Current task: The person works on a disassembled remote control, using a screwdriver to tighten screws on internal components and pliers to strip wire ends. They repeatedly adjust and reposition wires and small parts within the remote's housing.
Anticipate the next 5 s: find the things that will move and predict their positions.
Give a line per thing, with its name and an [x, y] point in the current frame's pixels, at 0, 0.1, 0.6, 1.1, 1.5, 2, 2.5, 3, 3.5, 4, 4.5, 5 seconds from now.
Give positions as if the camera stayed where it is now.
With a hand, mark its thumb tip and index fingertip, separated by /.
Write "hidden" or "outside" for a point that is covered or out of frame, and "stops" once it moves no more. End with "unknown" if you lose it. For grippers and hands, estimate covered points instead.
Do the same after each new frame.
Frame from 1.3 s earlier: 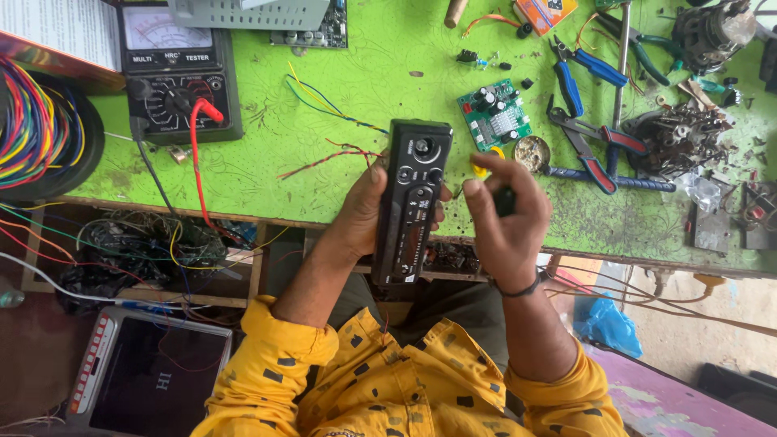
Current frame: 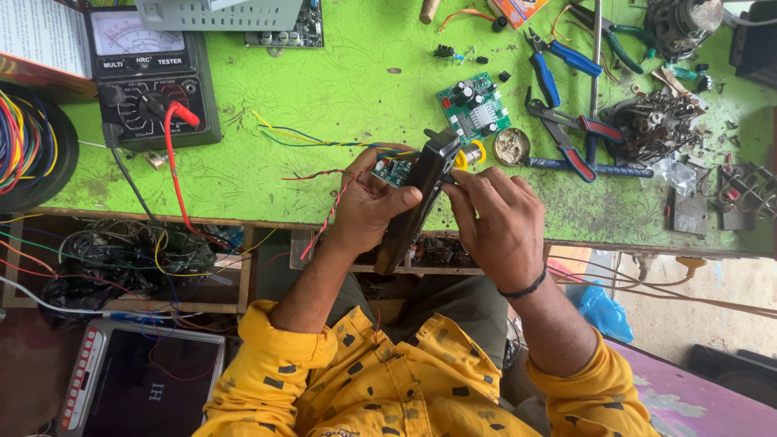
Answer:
black plastic housing with circuit board and colored wires: [413, 203] [414, 202] [414, 204] [431, 236] [428, 228] [431, 265] [353, 194] stops
green-handled screwdriver: hidden hidden hidden hidden hidden hidden [554, 211] [445, 208] [424, 199] [421, 203] [418, 207] [485, 191]
left hand: [415, 194]/[411, 155] [419, 196]/[414, 155] [419, 197]/[419, 140] [424, 284]/[440, 193] [431, 278]/[424, 191] [420, 307]/[440, 223] [400, 213]/[433, 171] [391, 224]/[407, 163] [389, 225]/[403, 166] stops
right hand: [450, 188]/[455, 177] [450, 186]/[455, 180] [449, 201]/[464, 191] [449, 241]/[450, 228] [440, 242]/[457, 224] [448, 271]/[458, 259] [536, 219]/[569, 189] [447, 214]/[465, 209] [424, 200]/[439, 192] [424, 211]/[417, 199] [407, 224]/[414, 188] [483, 199]/[515, 163]

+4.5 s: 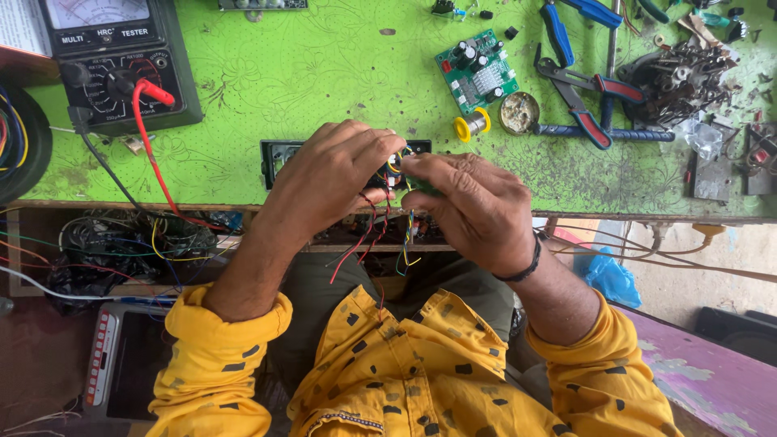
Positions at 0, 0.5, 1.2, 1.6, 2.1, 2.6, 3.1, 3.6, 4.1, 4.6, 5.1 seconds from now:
green-handled screwdriver: [416, 183] [490, 163] [447, 168] [451, 156] [452, 158] [454, 156] [460, 161] [472, 172] [466, 169] [458, 170] [452, 177]
left hand: [383, 200]/[398, 140] [388, 199]/[401, 142] [387, 199]/[402, 138] [390, 197]/[403, 136] [390, 198]/[403, 141] [391, 198]/[404, 138] [394, 191]/[403, 132] stops
right hand: [406, 202]/[412, 163] [487, 173]/[523, 132] [464, 186]/[457, 150] [442, 176]/[454, 133] [454, 165]/[464, 137] [452, 163]/[470, 139] [437, 180]/[489, 154] [480, 171]/[505, 146] [469, 169]/[496, 143] [471, 174]/[470, 143] [455, 185]/[462, 147]

